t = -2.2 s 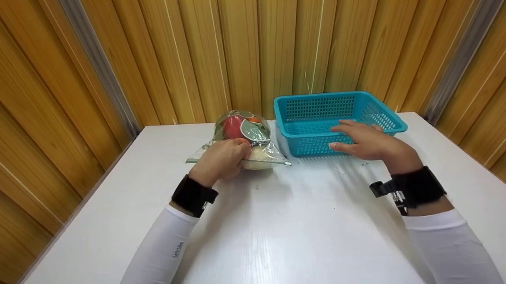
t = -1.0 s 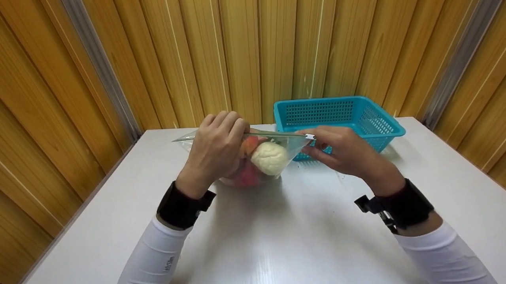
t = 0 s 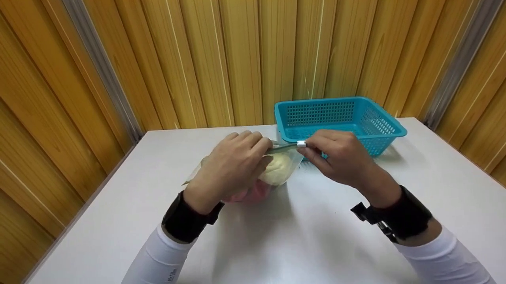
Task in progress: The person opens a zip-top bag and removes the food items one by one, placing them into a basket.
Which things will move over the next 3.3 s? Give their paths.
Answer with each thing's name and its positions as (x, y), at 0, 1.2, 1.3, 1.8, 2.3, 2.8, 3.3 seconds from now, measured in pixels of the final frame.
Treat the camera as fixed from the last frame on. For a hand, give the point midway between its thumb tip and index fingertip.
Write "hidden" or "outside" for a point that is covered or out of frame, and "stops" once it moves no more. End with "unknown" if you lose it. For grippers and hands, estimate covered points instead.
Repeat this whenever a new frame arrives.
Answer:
clear zip-top bag with green print: (248, 171) (245, 182) (245, 182) (247, 182) (249, 181) (253, 178) (259, 174)
cream-colored pear-like food item: (276, 169) (277, 188) (278, 187) (276, 182) (276, 180) (279, 176) (283, 171)
left hand: (271, 156) (292, 174) (290, 172) (283, 169) (280, 164) (277, 164) (271, 162)
right hand: (309, 155) (298, 179) (298, 177) (301, 173) (304, 166) (308, 158) (314, 150)

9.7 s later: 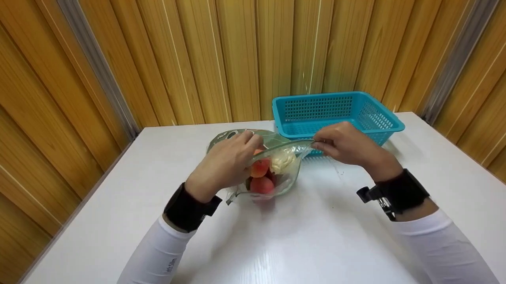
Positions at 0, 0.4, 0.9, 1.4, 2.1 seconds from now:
left hand: (261, 159) (253, 159) (249, 145) (258, 166) (256, 146)

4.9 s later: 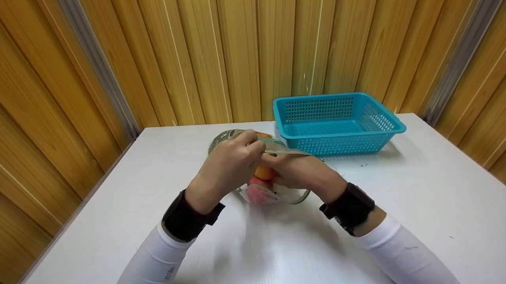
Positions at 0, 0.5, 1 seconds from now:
yellow-red apple: (266, 168) (269, 168) (287, 173)
right hand: (267, 174) (271, 176) (287, 181)

